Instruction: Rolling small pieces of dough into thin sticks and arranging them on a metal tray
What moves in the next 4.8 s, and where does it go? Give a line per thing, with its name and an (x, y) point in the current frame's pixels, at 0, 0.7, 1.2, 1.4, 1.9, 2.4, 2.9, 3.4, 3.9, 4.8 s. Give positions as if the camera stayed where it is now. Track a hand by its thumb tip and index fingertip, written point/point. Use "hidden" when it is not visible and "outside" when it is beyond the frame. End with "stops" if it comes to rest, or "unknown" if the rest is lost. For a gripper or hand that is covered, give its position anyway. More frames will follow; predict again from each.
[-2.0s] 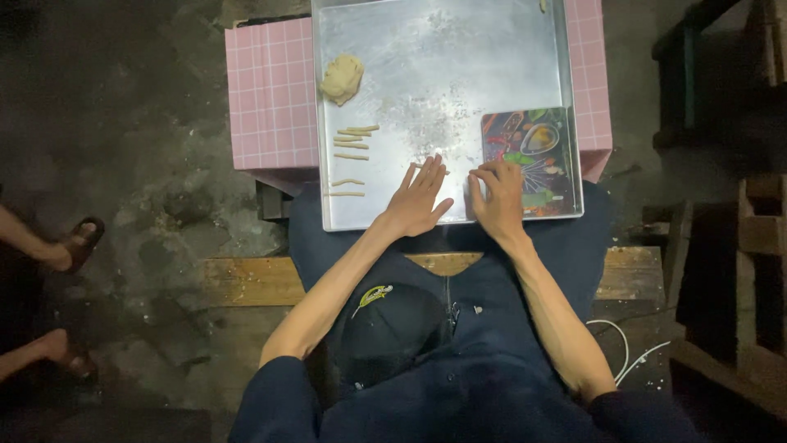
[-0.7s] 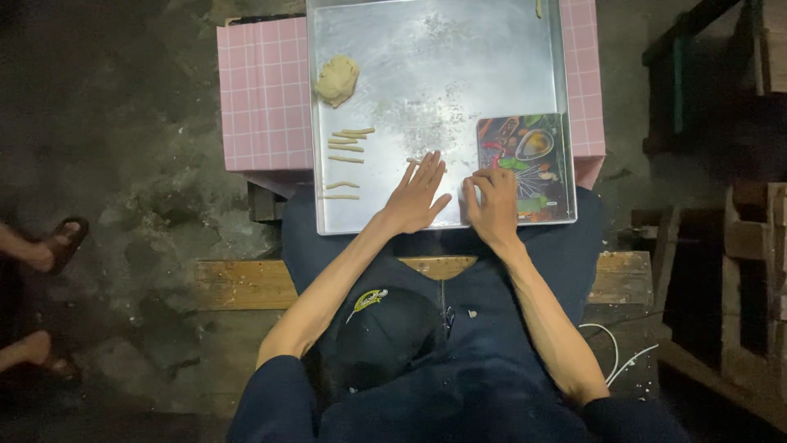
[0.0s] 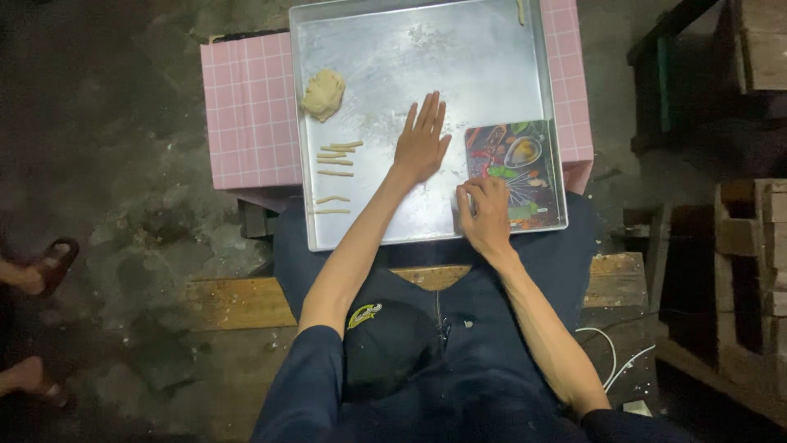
thin dough stick: (409, 179) (410, 184) (415, 182) (414, 181) (409, 148) (410, 167) (411, 161) (413, 155) (422, 186) (438, 185)
left hand: (452, 133)/(444, 104) (430, 220)/(419, 190) (401, 183)/(401, 181) (405, 205)/(404, 177) (416, 152)/(403, 120) (413, 196)/(404, 162) (422, 205)/(415, 175) (422, 159)/(411, 125) (415, 210)/(413, 188) (438, 185)/(435, 183)
right hand: (460, 190)/(460, 192) (454, 190)/(457, 191) (430, 186)/(432, 186) (420, 201)/(418, 184) (394, 151)/(416, 125) (397, 198)/(418, 162) (400, 209)/(415, 178) (392, 162)/(413, 129) (431, 211)/(438, 197) (441, 190)/(443, 188)

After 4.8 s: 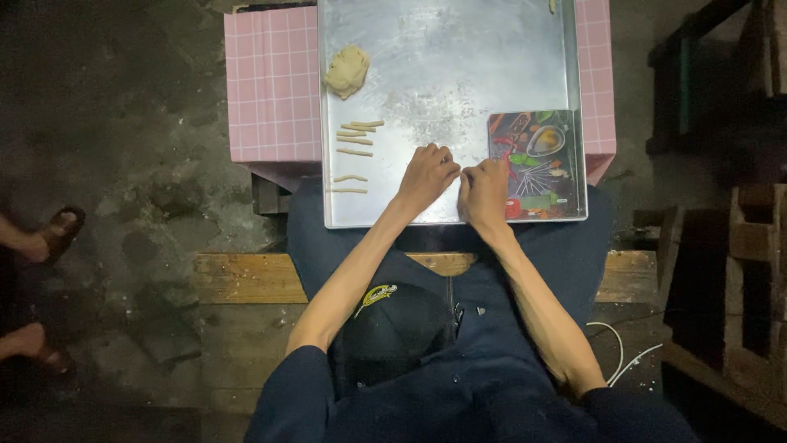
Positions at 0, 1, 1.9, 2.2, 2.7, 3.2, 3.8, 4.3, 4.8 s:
thin dough stick: (460, 172) (438, 168) (432, 174) (432, 190) (440, 179) stops
left hand: (460, 172)/(457, 169) (417, 177)/(415, 161) (417, 168)/(418, 159) (428, 180)/(420, 160) (443, 182)/(439, 174) (440, 185)/(440, 175) (441, 188)/(443, 181) (437, 180)/(437, 175) (433, 177)/(431, 169)
right hand: (462, 177)/(464, 175) (461, 177)/(464, 164) (446, 176)/(448, 166) (440, 181)/(444, 163) (444, 177)/(445, 172) (444, 174)/(442, 171) (453, 172)/(446, 169) (450, 179)/(447, 171) (446, 179)/(446, 170)

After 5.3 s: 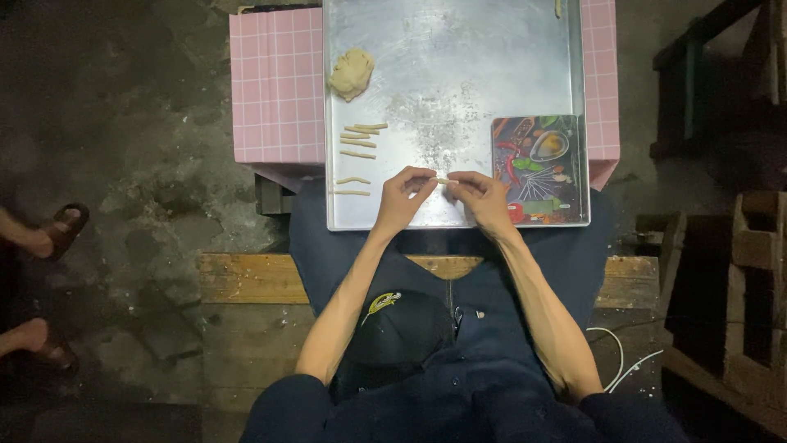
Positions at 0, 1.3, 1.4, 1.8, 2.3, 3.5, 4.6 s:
thin dough stick: (444, 181) (448, 187) (449, 186) (450, 189) (445, 187) outside outside
left hand: (438, 182)/(436, 174) (440, 187)/(438, 178) (440, 189)/(439, 179) (439, 187)/(439, 181) (439, 195)/(436, 183) (409, 197)/(406, 199) (408, 192)/(404, 195)
right hand: (450, 186)/(451, 173) (443, 190)/(447, 177) (444, 189)/(447, 174) (441, 192)/(443, 179) (456, 192)/(453, 180) outside/(561, 1) (542, 5)/(554, 10)

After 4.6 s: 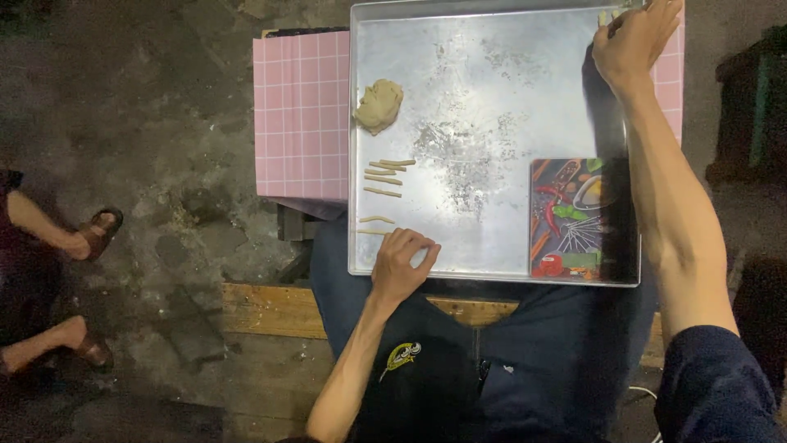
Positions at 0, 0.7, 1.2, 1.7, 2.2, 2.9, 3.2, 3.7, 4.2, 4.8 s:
thin dough stick: (382, 192) (382, 192) (382, 192) (380, 193) (416, 194) (590, 215) (586, 212) (590, 217) stops
left hand: (437, 245)/(433, 248) (439, 247)/(435, 248) (439, 250)/(436, 252) (435, 269)/(421, 280) (431, 267)/(420, 278) (438, 264)/(426, 272) (440, 264)/(426, 272) (439, 264)/(426, 274) (441, 260)/(427, 270) (439, 257)/(425, 268)
right hand: (600, 25)/(613, 32) (599, 33)/(616, 38) (576, 84)/(589, 81) (390, 202)/(394, 196) (418, 198)/(419, 194) (601, 222)/(605, 214) (595, 221)/(601, 212) (600, 44)/(612, 44) (603, 11)/(619, 26) (599, 26)/(627, 28)

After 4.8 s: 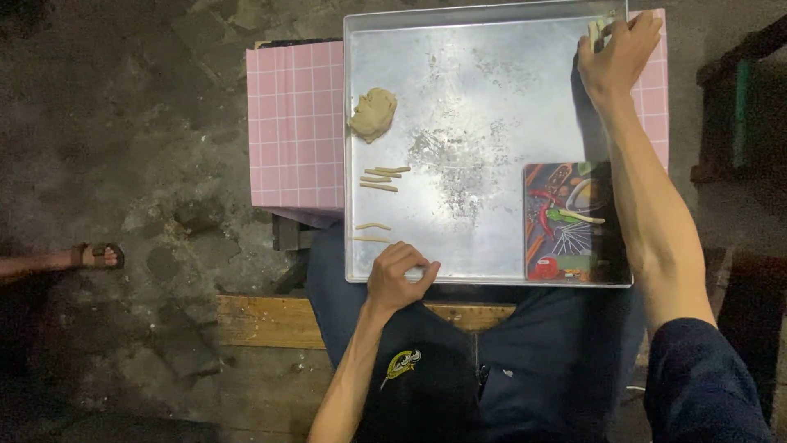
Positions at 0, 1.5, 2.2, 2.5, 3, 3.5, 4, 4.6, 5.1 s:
thin dough stick: (594, 33) (599, 53) stops
thin dough stick: (582, 217) (562, 215) (462, 224) (462, 209) (461, 186) (459, 201) (457, 218) stops
left hand: (437, 261)/(424, 271) (435, 262)/(425, 271) (457, 274)/(458, 237) (471, 254)/(461, 216) (471, 187)/(462, 148) (466, 254)/(466, 215) (389, 240)/(385, 223) (384, 245)/(381, 235) (433, 237)/(434, 228)
right hand: (584, 35)/(612, 36) (563, 220)/(567, 218) (458, 258)/(468, 229) (444, 255)/(464, 218) (441, 190)/(465, 154) (453, 260)/(469, 220) (434, 249)/(455, 212) (424, 160)/(448, 114) (451, 243)/(455, 213)

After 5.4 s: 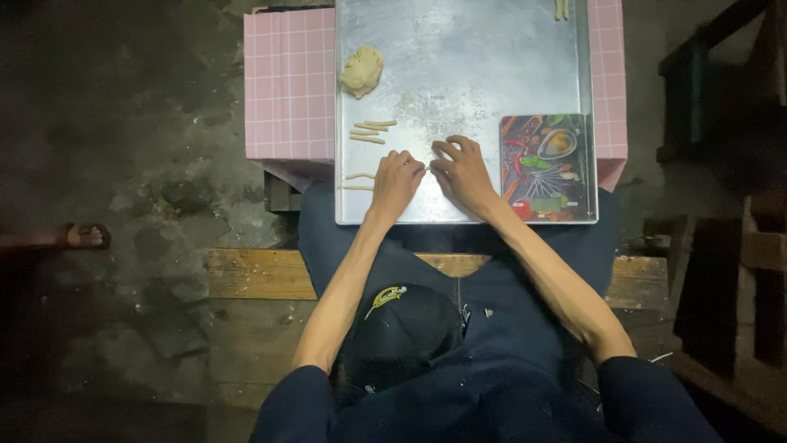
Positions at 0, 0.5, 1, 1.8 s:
thin dough stick: (429, 169) (430, 167) (440, 164) (449, 162)
left hand: (424, 172)/(423, 169) (424, 172)/(424, 169) (425, 169)/(421, 162) (440, 171)/(442, 153)
right hand: (435, 170)/(434, 168) (428, 166)/(430, 165) (451, 166)/(450, 159) (463, 165)/(459, 158)

